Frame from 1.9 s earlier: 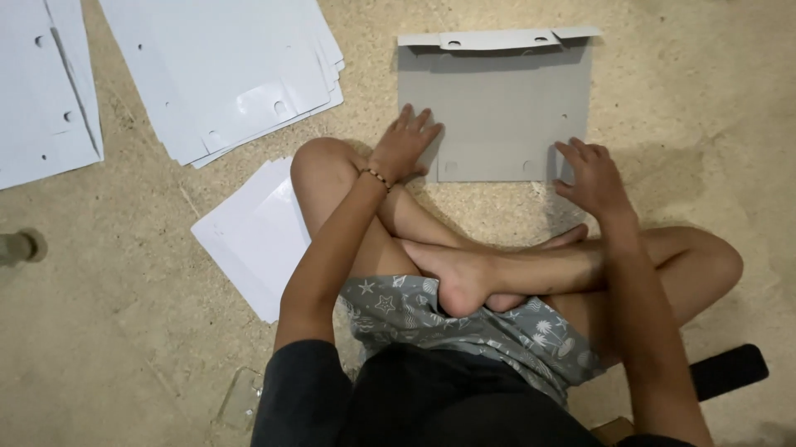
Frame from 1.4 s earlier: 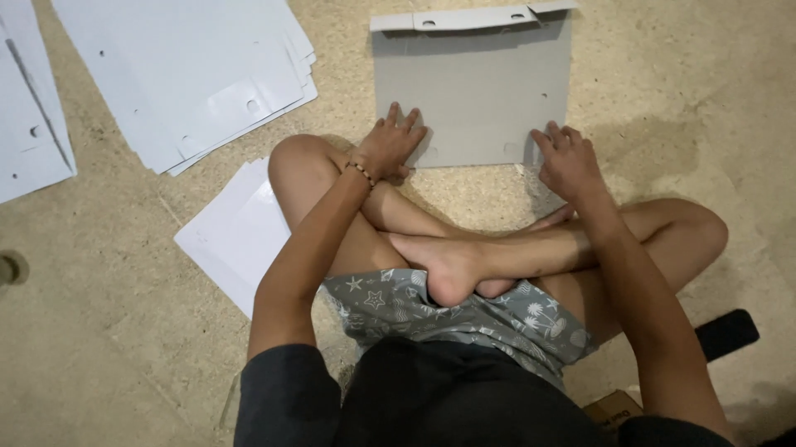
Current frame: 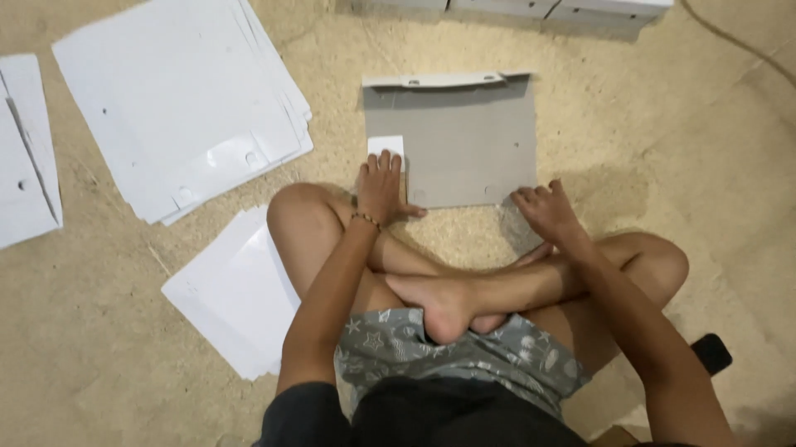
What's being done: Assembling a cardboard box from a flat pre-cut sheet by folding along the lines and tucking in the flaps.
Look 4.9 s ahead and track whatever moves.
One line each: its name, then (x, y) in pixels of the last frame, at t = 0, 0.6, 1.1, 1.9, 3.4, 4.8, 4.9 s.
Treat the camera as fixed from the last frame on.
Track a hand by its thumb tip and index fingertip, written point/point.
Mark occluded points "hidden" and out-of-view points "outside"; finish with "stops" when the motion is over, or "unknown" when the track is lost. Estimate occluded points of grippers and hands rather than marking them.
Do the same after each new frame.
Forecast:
left hand: (424, 219)/(394, 162) (424, 220)/(393, 170) (425, 211)/(394, 167) (423, 163)/(390, 180) (441, 163)/(412, 160) (438, 171)/(393, 157) (421, 166)/(384, 154)
right hand: (527, 204)/(516, 196) (514, 213)/(515, 195) (519, 217)/(509, 206) (522, 167)/(526, 147) (456, 162)/(505, 147) (466, 162)/(513, 158) (475, 162)/(514, 161)

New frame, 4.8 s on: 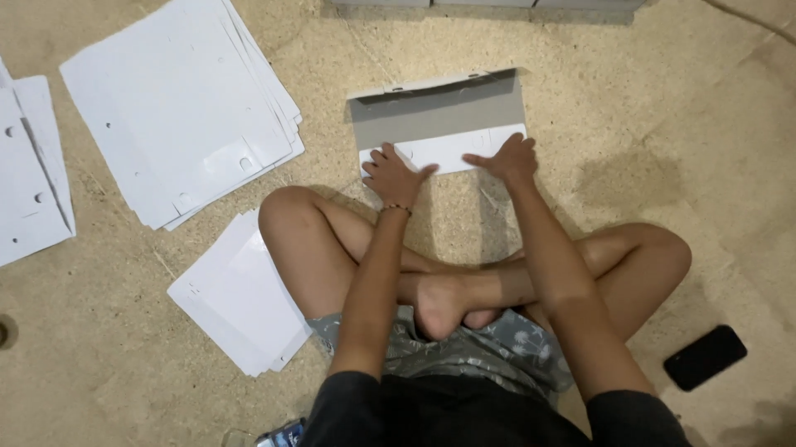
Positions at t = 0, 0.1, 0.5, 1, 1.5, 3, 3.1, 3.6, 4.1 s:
gray and white cardboard box blank: (438, 127) (438, 120) (442, 123) (444, 116) (436, 120) (460, 124) (462, 126) (466, 123) (467, 120)
left hand: (435, 164)/(389, 152) (417, 159)/(379, 150) (406, 155)/(381, 148) (476, 192)/(467, 158) (443, 192)/(447, 168) (423, 205)/(424, 176) (425, 197)/(427, 175) (435, 169)/(427, 174) (448, 165)/(433, 160)
right hand: (464, 153)/(513, 144) (474, 152)/(515, 148) (479, 157)/(515, 164) (492, 181)/(496, 176) (508, 168)/(512, 162) (492, 211)/(492, 181) (500, 206)/(492, 183) (498, 175)/(507, 169) (484, 172)/(500, 162)

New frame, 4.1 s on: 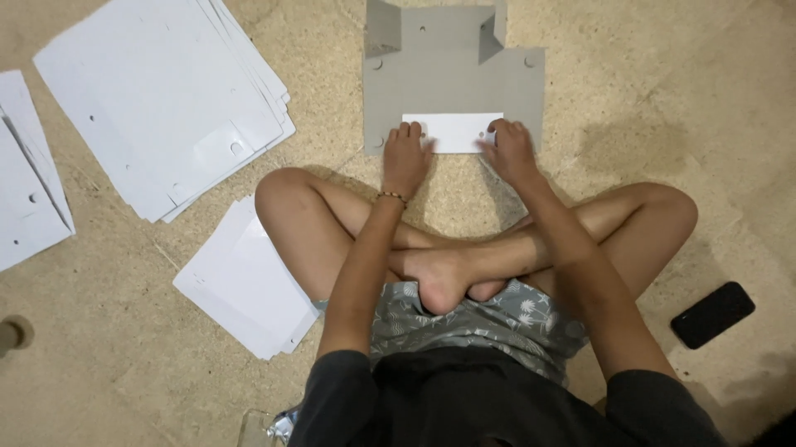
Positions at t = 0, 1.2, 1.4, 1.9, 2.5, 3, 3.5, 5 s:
gray and white cardboard box blank: (451, 89) (451, 92) (454, 95) (448, 99) (438, 99) (446, 113) (446, 99) (421, 83)
left hand: (435, 139)/(419, 136) (424, 144)/(401, 143) (441, 149)/(406, 133) (436, 148)/(393, 137) (406, 137)/(385, 120) (401, 148)/(396, 149) (409, 154)/(373, 133) (408, 174)/(391, 155)
right hand: (474, 144)/(489, 132) (470, 156)/(496, 139) (456, 152)/(492, 133) (457, 155)/(492, 140) (474, 145)/(495, 118) (509, 146)/(510, 152) (519, 163)/(529, 157) (456, 171)/(467, 134)

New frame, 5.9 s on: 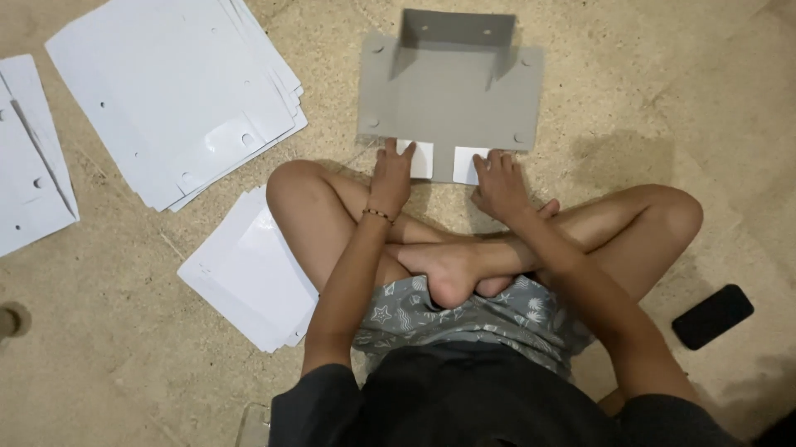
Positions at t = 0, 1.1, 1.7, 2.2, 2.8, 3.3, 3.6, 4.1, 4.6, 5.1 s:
gray and white cardboard box blank: (449, 94) (451, 97) (448, 108) (453, 108) (462, 113) (459, 111) (470, 111) (471, 113) (468, 110) (458, 103)
left hand: (401, 177)/(410, 144) (419, 135)/(402, 115) (422, 154)/(403, 118) (425, 151)/(414, 142) (412, 136)/(403, 142) (390, 128)/(359, 124) (411, 129)/(394, 120) (433, 141)/(428, 131) (422, 148)/(381, 120) (480, 162)/(466, 138)
right hand: (480, 191)/(479, 157) (479, 138)/(503, 118) (470, 153)/(498, 124) (487, 157)/(502, 157) (512, 140)/(512, 154) (543, 142)/(550, 144) (541, 137)/(536, 138) (528, 143)/(513, 136) (530, 145)/(546, 138) (524, 149)/(524, 149)

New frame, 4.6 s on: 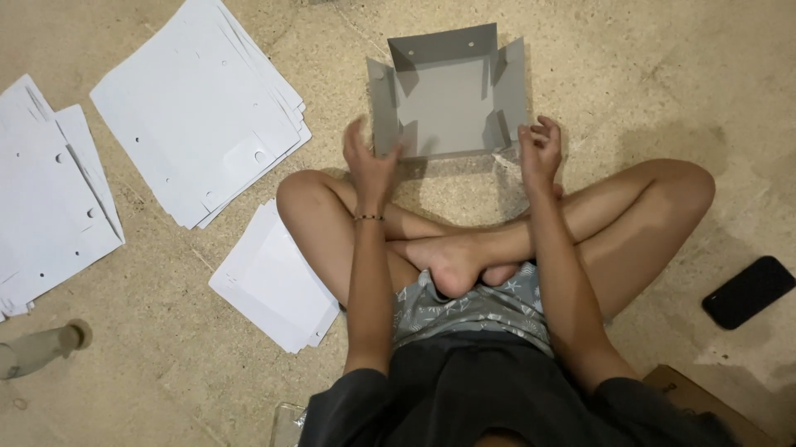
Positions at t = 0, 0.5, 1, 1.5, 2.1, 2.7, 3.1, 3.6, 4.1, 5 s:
gray and white cardboard box blank: (448, 99) (442, 93) (433, 91) stops
left hand: (405, 142)/(364, 120) (463, 150)/(446, 128) (489, 146)/(483, 133) (486, 147)/(480, 131) (485, 150)/(480, 127) (487, 150)/(482, 128) (488, 148)/(481, 130) (480, 144)/(478, 136) stops
right hand: (519, 127)/(537, 118) (518, 131)/(519, 131) (500, 133)/(498, 133) (496, 131)/(496, 130) (496, 133)/(495, 132) (490, 136)/(493, 135) (490, 136)/(491, 134) (487, 134)/(489, 138) (484, 138)/(489, 146) (486, 139)/(489, 147)

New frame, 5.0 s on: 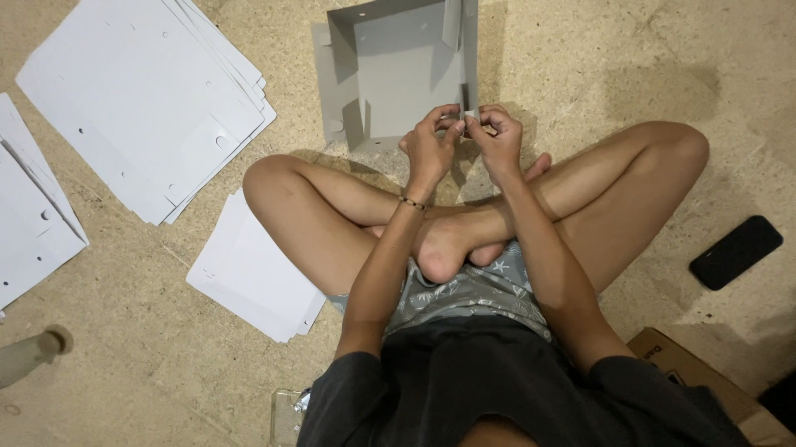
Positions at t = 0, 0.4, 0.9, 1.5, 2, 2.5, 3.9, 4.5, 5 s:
gray and white cardboard box blank: (398, 71) (398, 74) (398, 75) (398, 76) (395, 78) (395, 69) (443, 54) (436, 60) (432, 100)
left hand: (461, 125)/(458, 111) (462, 128)/(459, 114) (461, 127)/(460, 114) (456, 136)/(456, 117) (451, 136)/(449, 121) (420, 122)/(401, 100) (461, 112)/(460, 109) (472, 63)/(471, 47) (475, 46)/(474, 46)
right hand: (467, 118)/(470, 126) (466, 122)/(470, 132) (468, 122)/(468, 124) (469, 117)/(455, 122) (469, 120)/(454, 126) (474, 114)/(471, 112) (479, 119)/(487, 116) (507, 105)/(521, 76) (517, 112)/(516, 84)

